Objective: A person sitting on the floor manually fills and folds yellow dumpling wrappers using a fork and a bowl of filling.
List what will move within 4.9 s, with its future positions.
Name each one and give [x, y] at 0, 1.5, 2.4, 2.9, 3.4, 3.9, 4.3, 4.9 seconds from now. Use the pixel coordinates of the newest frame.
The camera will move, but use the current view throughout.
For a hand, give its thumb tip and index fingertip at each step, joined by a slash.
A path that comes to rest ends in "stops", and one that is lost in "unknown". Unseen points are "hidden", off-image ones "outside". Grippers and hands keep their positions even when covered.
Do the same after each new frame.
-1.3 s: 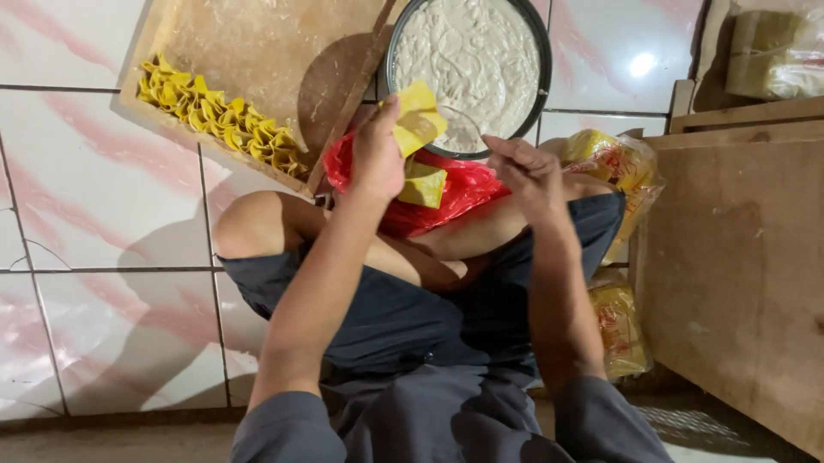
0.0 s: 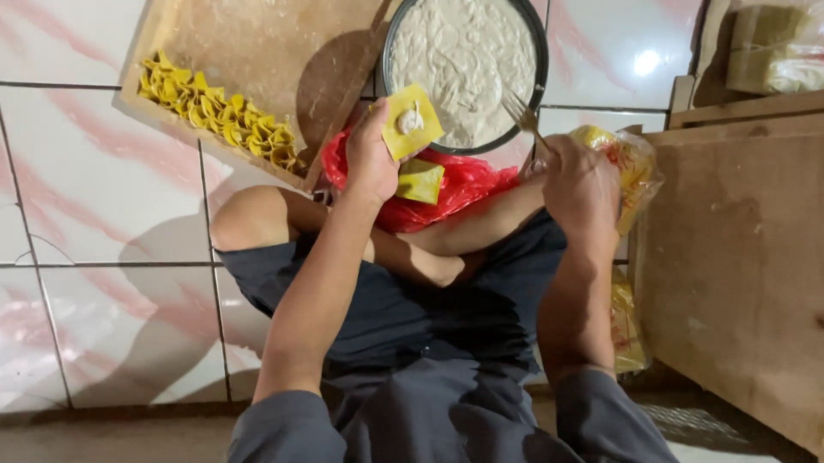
metal fork: [529, 125] [554, 132] [538, 110] [542, 123] [555, 126] stops
yellow dumpling wrapper: [411, 121] [473, 152] [470, 164] [413, 137] [314, 128] [309, 128] [308, 139] [301, 147]
left hand: [384, 102]/[394, 106] [467, 163]/[468, 156] [451, 171]/[492, 166] [402, 145]/[407, 145] [314, 128]/[319, 124] [306, 129]/[314, 127] [302, 139]/[313, 135] [296, 147]/[293, 145]
right hand: [551, 162]/[544, 152] [480, 158]/[491, 145] [464, 166]/[493, 124] [500, 170]/[512, 134] [512, 166]/[525, 135] [512, 165]/[522, 138] stops

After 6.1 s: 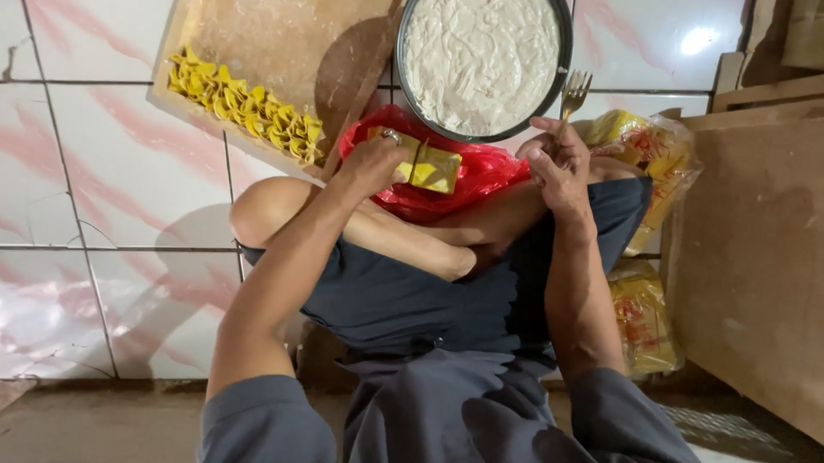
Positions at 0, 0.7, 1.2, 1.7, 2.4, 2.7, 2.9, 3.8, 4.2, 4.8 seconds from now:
metal fork: [568, 109] [560, 109] [539, 112] [518, 113] [485, 114] [470, 119] [470, 128] [492, 112] [475, 114] [504, 120]
yellow dumpling wrapper: hidden hidden [397, 139] [415, 151] [372, 108] [365, 101] [366, 102] [400, 95] [439, 78] [410, 80]
left hand: [400, 175]/[406, 164] [396, 160]/[398, 164] [383, 142]/[383, 147] [403, 159]/[407, 158] [364, 86]/[367, 86] [351, 65]/[355, 92] [346, 76]/[361, 79] [373, 76]/[387, 83] [400, 63]/[415, 63] [379, 64]/[395, 60]
right hand: [532, 149]/[535, 120] [525, 151]/[528, 122] [531, 141]/[517, 127] [436, 170]/[425, 162] [489, 154]/[482, 130] [511, 153]/[488, 140] [507, 156]/[482, 139] [512, 141]/[505, 121] [484, 150]/[487, 126] [531, 150]/[516, 143]

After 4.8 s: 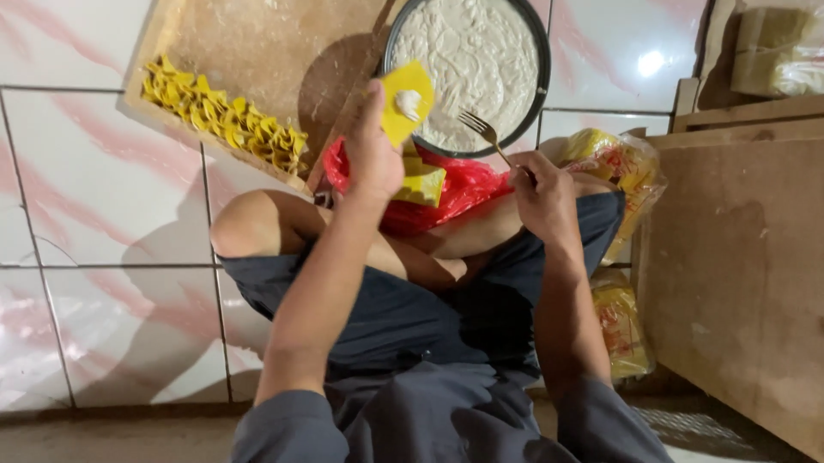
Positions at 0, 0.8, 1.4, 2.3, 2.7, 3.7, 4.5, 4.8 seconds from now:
metal fork: [494, 143] [462, 136] [451, 149] [573, 151] [571, 191] [556, 148] [518, 120] [522, 126]
yellow dumpling wrapper: [406, 103] [375, 114] [409, 122] [465, 172] [482, 193] [468, 191] [462, 182] [428, 167]
left hand: [376, 88]/[390, 83] [347, 96]/[354, 100] [369, 99]/[381, 99] [451, 202]/[446, 152] [468, 197]/[474, 191] [465, 194]/[462, 185] [447, 190]/[478, 186] [418, 173]/[428, 169]
right hand: [520, 172]/[506, 165] [491, 152]/[474, 146] [471, 182]/[473, 166] [491, 176]/[506, 150] [485, 195]/[497, 181] [473, 192]/[507, 152] [460, 185]/[492, 134] [481, 181]/[501, 140]

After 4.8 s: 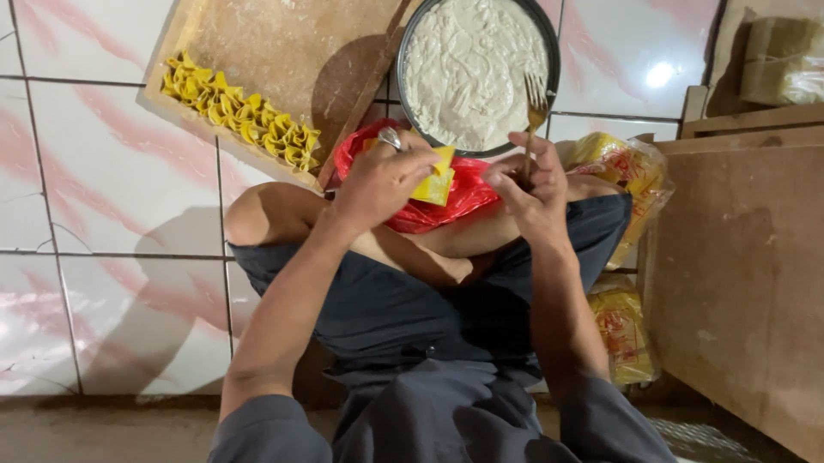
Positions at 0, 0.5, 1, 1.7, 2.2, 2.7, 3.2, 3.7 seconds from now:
metal fork: [533, 122] [531, 149] [528, 147] [535, 147] [532, 150] stops
yellow dumpling wrapper: [440, 159] [321, 98] [324, 142] [327, 143] [330, 144] [311, 145] [293, 146] [293, 146]
left hand: [429, 167]/[439, 163] [320, 99]/[322, 97] [316, 142]/[319, 138] [317, 144]/[317, 144] [318, 141]/[322, 142] [318, 145]/[323, 145] [350, 140]/[344, 137] [336, 147]/[342, 148]
right hand: [491, 175]/[511, 136] [501, 191]/[513, 159] [499, 185]/[509, 157] [505, 186]/[516, 156] [504, 187]/[515, 158] [506, 189]/[515, 159] [507, 187]/[514, 160] [505, 186]/[510, 163]

